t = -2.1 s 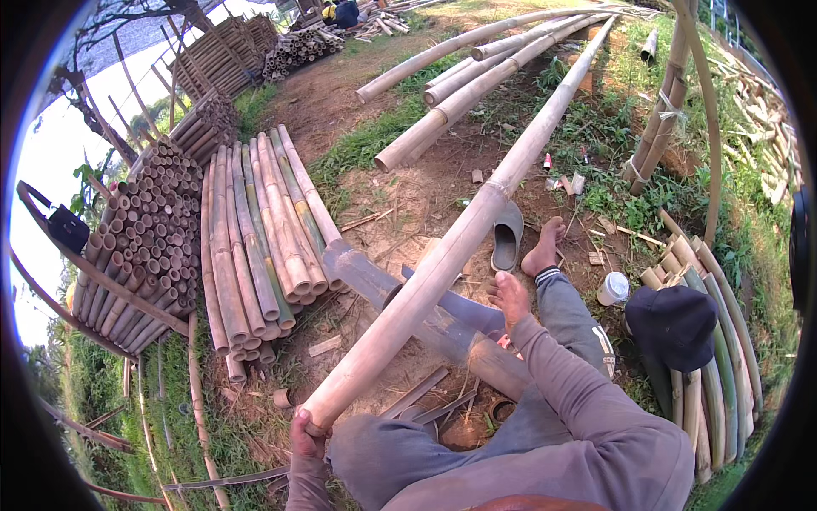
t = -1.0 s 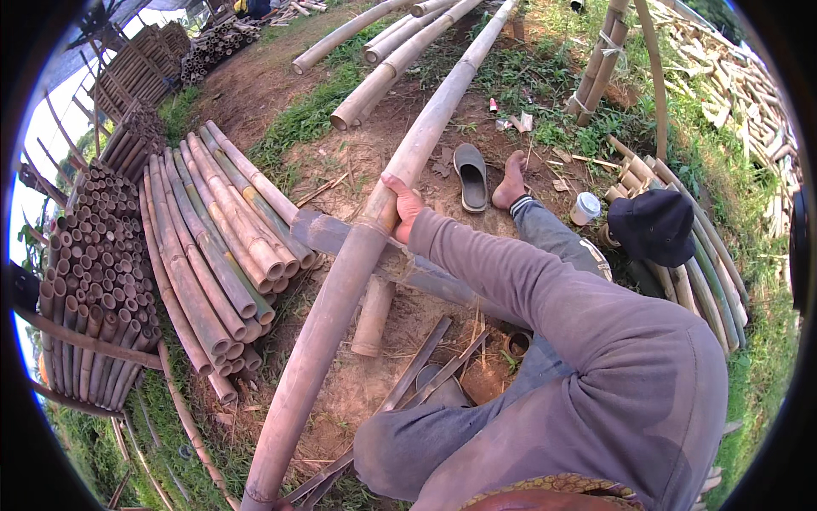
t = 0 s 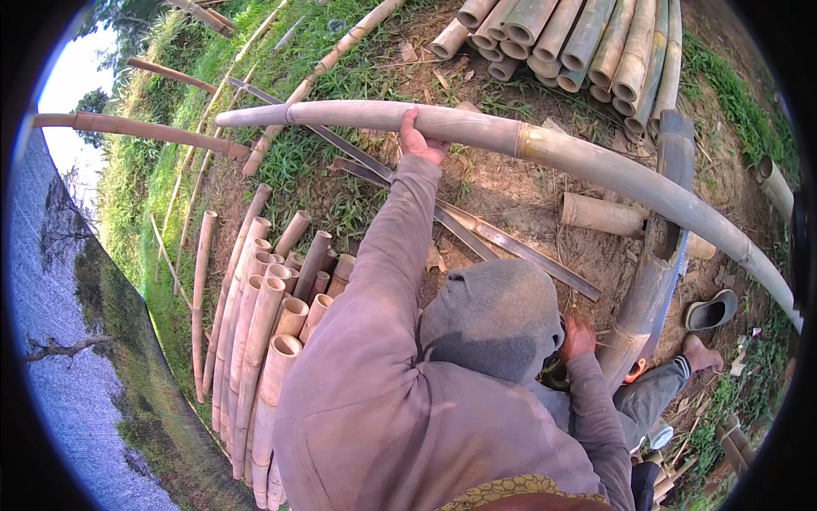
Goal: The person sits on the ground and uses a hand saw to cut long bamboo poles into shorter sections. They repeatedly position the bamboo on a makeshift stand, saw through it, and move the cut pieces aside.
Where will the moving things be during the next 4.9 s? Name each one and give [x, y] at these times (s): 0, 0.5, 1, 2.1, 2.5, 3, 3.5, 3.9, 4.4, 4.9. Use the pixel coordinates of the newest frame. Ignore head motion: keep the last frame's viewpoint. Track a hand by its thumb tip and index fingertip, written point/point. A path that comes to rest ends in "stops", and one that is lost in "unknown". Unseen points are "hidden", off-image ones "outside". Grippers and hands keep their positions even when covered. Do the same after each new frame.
long bamboo pole: [613, 172] [631, 163] [630, 171] [638, 211] [638, 211] [638, 211] [638, 208] [626, 204] [625, 202] [634, 201]
thin bamboo measuring strip: [389, 176] [399, 191] [401, 196] [406, 189] [416, 173] [446, 177] [469, 152] [437, 156] [434, 156] [448, 152]
left hand: [411, 107]/[420, 107] [418, 87]/[430, 93] [418, 92]/[423, 102] [470, 239]/[438, 208] [463, 212]/[436, 184] [470, 200]/[440, 175] [521, 192]/[506, 156] [473, 187]/[456, 154] [469, 187]/[451, 154] [489, 180]/[468, 150]
right hand: [554, 335]/[565, 321] [598, 342]/[615, 343] [615, 339]/[626, 325] [631, 314]/[651, 297] [631, 290]/[647, 271] [644, 278]/[661, 257] [679, 279]/[693, 259] [651, 262]/[662, 241] [645, 262]/[659, 242] [664, 254]/[677, 234]

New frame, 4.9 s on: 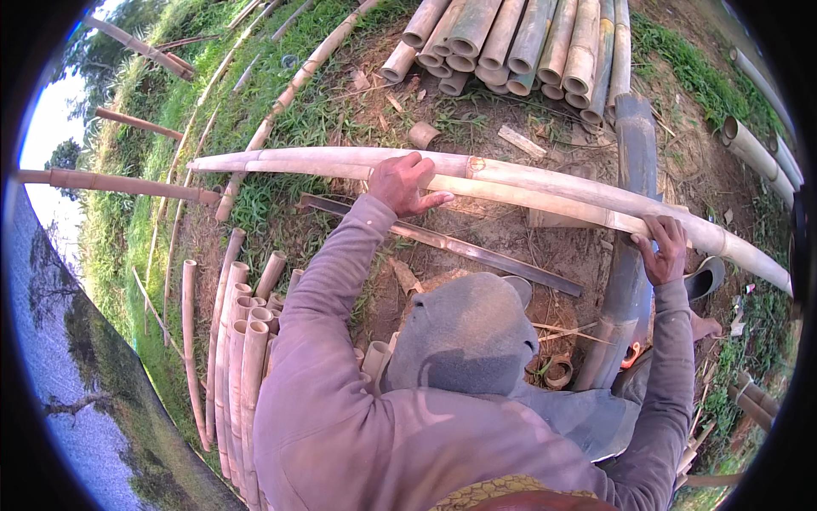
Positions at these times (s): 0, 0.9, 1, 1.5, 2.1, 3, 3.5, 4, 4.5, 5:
long bamboo pole: [594, 194] [677, 222] [670, 220] [675, 217] [680, 219] [676, 215] [672, 214] [670, 214] [670, 219] [677, 212]
thin bamboo measuring strip: [408, 178] [550, 186] [554, 189] [559, 185] [543, 179] [535, 184] [531, 185] [532, 185] [555, 285] [555, 285]
hand saw with orange handle: [641, 326] [641, 326] [641, 326] [637, 299] [663, 326] [634, 373] [627, 366] [630, 363] [666, 383] [679, 351]
left hand: [449, 199]/[425, 173] [532, 207]/[554, 165] [537, 203]/[558, 164] [532, 196]/[553, 155] [537, 201]/[553, 161] [540, 197]/[556, 159] [537, 197]/[555, 158] [539, 198]/[557, 157] [542, 258]/[567, 234] [570, 199]/[582, 162]
right hand: [637, 237]/[647, 215] [629, 245]/[650, 230] [594, 296]/[610, 283] [611, 345]/[611, 338] [636, 381]/[645, 375] [592, 431]/[615, 418] [591, 421]/[612, 411] [591, 422]/[613, 410] [625, 456]/[633, 434] [646, 424]/[657, 402]

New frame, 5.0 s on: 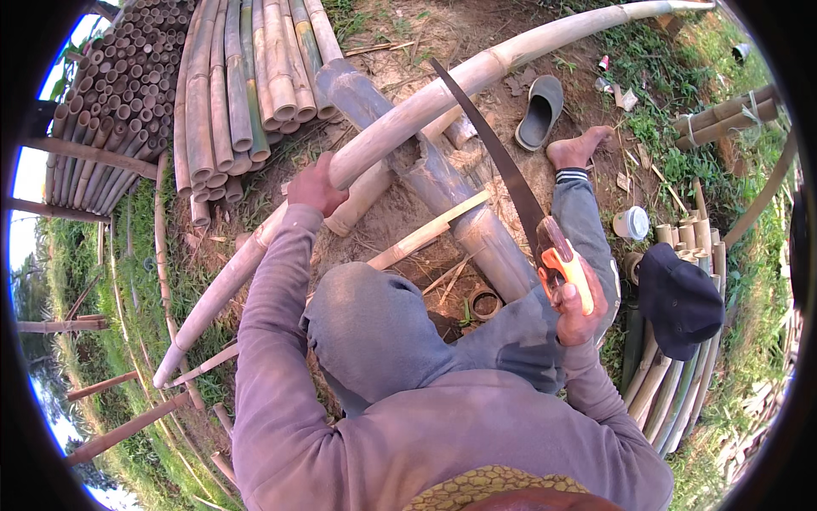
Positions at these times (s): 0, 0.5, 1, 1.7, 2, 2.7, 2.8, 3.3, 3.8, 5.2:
long bamboo pole: [428, 102] [417, 82] [410, 87] [410, 88] [407, 88] [409, 88] [410, 87] [419, 79] [418, 80] [407, 86]
hand saw with orange handle: [525, 198] [463, 145] [456, 148] [457, 150] [456, 148] [453, 148] [449, 141] [449, 137] [449, 140] [429, 119]
left hand: [343, 191]/[329, 158] [343, 158]/[330, 130] [343, 159]/[329, 130] [344, 158]/[330, 130] [344, 157]/[330, 129] [343, 159]/[331, 131] [346, 156]/[331, 129] [393, 89]/[370, 98] [391, 88]/[365, 97] [347, 152]/[326, 134]
right hand: [568, 285]/[571, 252] [510, 220]/[520, 192] [503, 222]/[517, 192] [506, 221]/[517, 193] [505, 214]/[514, 187] [499, 217]/[509, 190] [497, 210]/[506, 182] [494, 209]/[505, 181] [498, 214]/[509, 186] [471, 178]/[482, 148]

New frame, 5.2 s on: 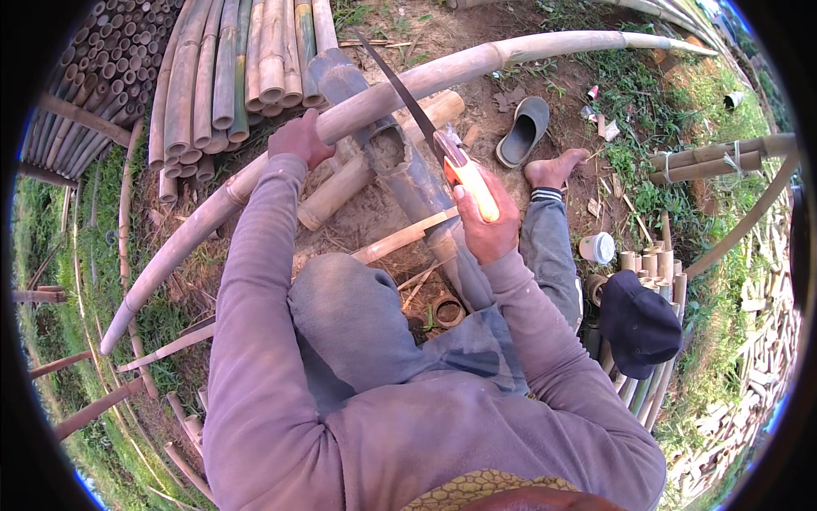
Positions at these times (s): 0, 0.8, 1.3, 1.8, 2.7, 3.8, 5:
hand saw with orange handle: [426, 128] [461, 193] [444, 163] [416, 114] [443, 156] [398, 81] [392, 73]
right hand: [457, 191]/[472, 163] [494, 275]/[505, 248] [483, 239]/[492, 214] [450, 166]/[461, 144] [472, 215]/[482, 191] [418, 96]/[436, 88] [417, 103]/[431, 104]

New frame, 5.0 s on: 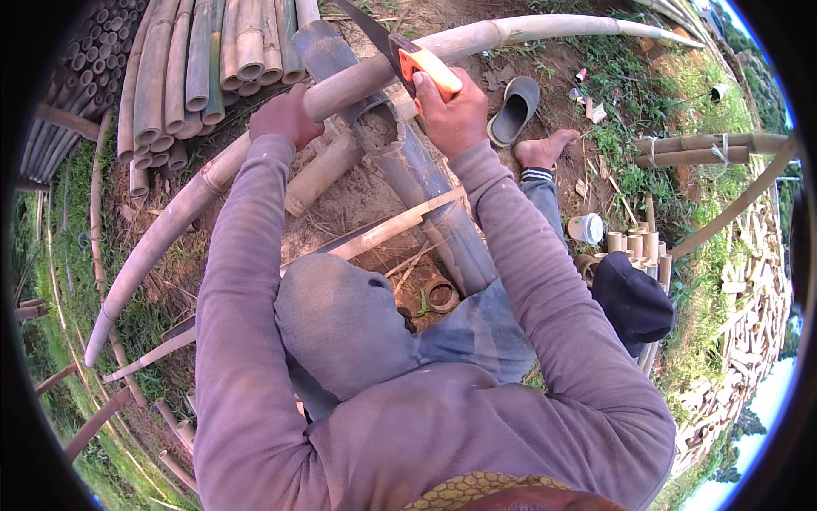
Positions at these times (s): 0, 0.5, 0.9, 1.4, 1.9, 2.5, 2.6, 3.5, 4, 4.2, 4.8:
hand saw with orange handle: [387, 46] [416, 95] [458, 168] [425, 117] [391, 58] [385, 54] [413, 103] [398, 64] [434, 136] [377, 42] [381, 52]
right hand: [414, 79]/[427, 81] [454, 162]/[461, 158] [493, 253]/[500, 243] [462, 189]/[470, 182] [420, 101]/[429, 100] [412, 94]/[425, 92] [448, 171]/[456, 164] [430, 111]/[440, 113] [470, 207]/[477, 197] [404, 78]/[418, 76] [411, 96]/[425, 96]

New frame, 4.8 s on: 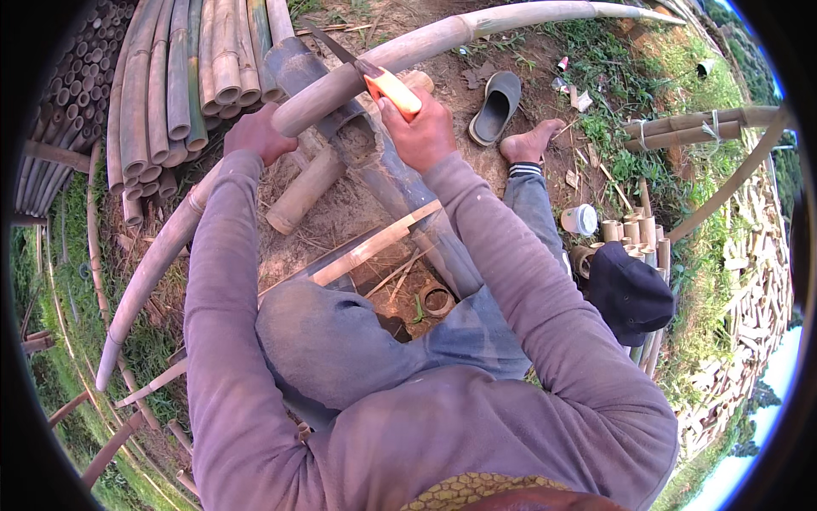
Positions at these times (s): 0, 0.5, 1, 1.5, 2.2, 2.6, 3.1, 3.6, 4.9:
long bamboo pole: [364, 72] [368, 71] [373, 71] [366, 75] [373, 71] [363, 74] [358, 72] [461, 12] [461, 12]
hand saw with orange handle: [355, 64] [353, 56] [376, 88] [423, 162] [359, 57] [430, 173] [424, 174] [402, 137] hidden
left hand: [292, 143]/[279, 114] [296, 142]/[281, 114] [296, 144]/[281, 117] [294, 147]/[279, 120] [298, 146]/[282, 117] [290, 148]/[276, 118] [291, 147]/[275, 120] [285, 145]/[269, 122] [207, 220]/[215, 198]
right hand: [388, 106]/[403, 105] [377, 83]/[393, 83] [413, 141]/[424, 134] [451, 223]/[459, 212] [404, 127]/[417, 124] [461, 237]/[468, 224] [458, 241]/[467, 232] [435, 189]/[444, 179] [554, 285]/[565, 241]

